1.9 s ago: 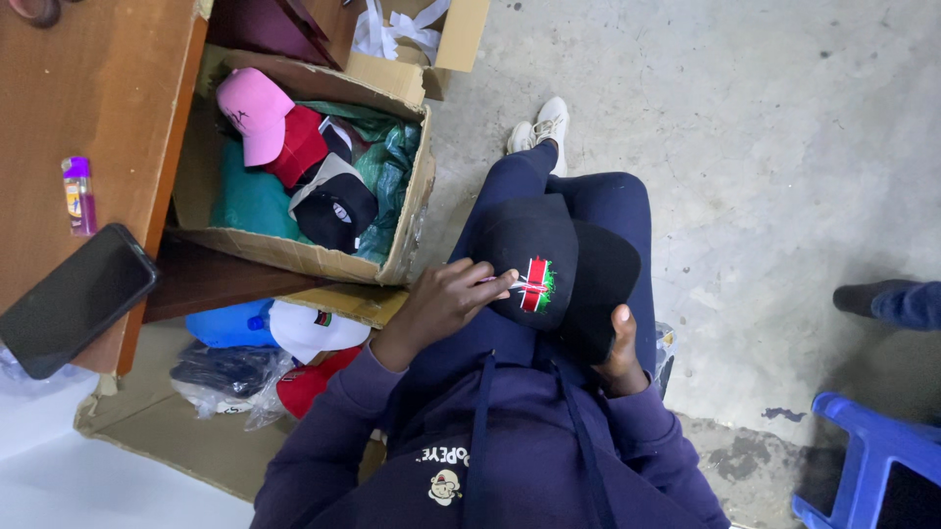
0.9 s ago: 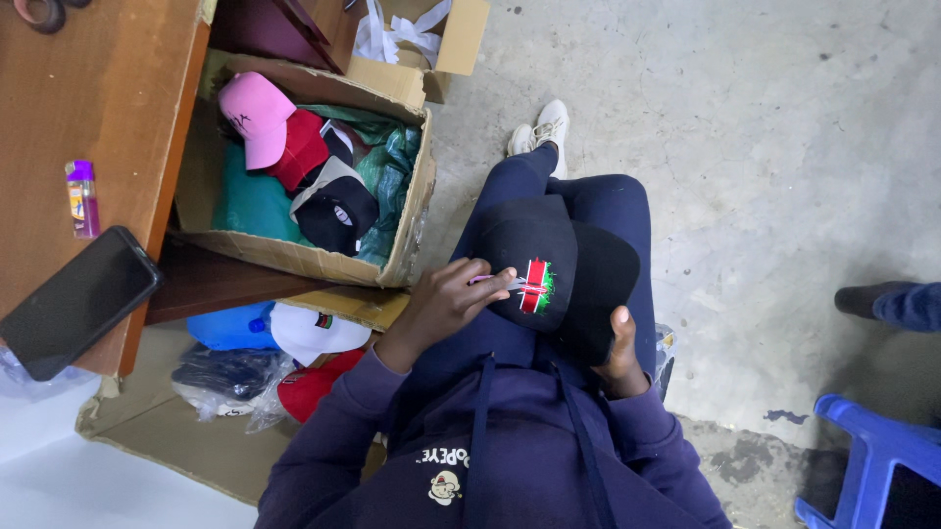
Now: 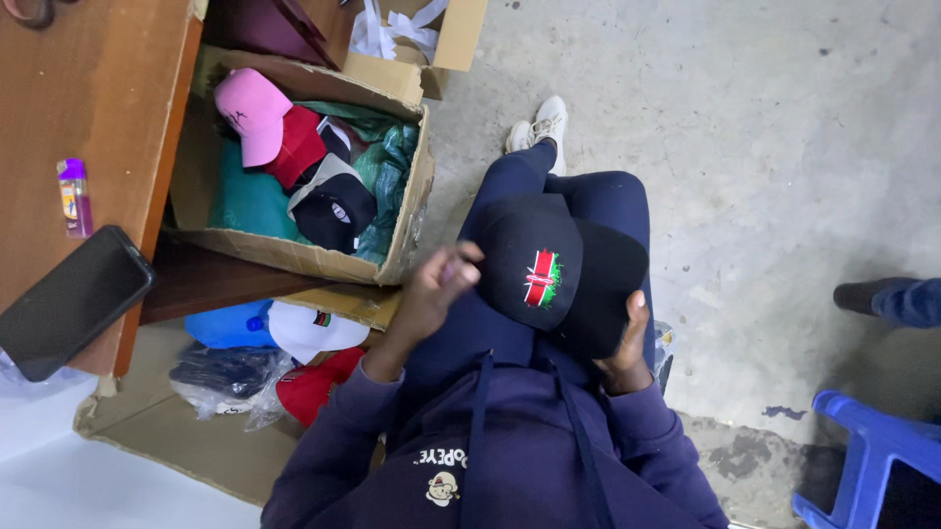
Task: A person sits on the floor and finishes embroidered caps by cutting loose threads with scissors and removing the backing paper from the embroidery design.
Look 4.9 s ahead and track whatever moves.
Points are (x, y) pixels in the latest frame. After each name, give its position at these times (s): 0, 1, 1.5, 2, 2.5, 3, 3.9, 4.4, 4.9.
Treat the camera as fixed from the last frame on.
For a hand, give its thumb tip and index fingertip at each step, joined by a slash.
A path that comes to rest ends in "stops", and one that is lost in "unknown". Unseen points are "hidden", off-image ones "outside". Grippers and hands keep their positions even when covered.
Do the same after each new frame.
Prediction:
small pink-handled thread snips: (453, 269) (510, 292) (509, 304) (513, 301) (509, 295) (508, 298) (518, 301) stops
left hand: (469, 279)/(476, 264) (515, 316)/(520, 284) (514, 321)/(513, 299) (522, 321)/(516, 299) (520, 315)/(511, 292) (516, 317)/(509, 295) (524, 320)/(518, 298) stops
right hand: (650, 302)/(596, 275) (657, 276)/(605, 255) (645, 266)/(594, 255) (643, 266)/(589, 260) (643, 268)/(579, 259) (636, 276)/(577, 260) (643, 283)/(588, 263) stops

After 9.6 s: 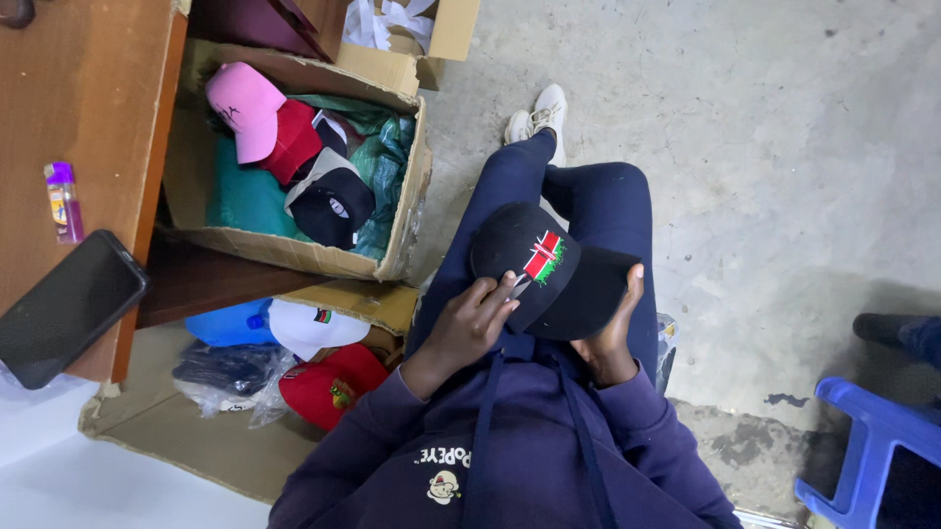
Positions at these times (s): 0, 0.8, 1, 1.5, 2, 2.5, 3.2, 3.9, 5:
right hand: (645, 270)/(573, 258) (644, 276)/(582, 258) (643, 275)/(581, 258) (652, 271)/(597, 249) (643, 256)/(593, 237) (639, 254)/(589, 234) (640, 258)/(593, 241) stops

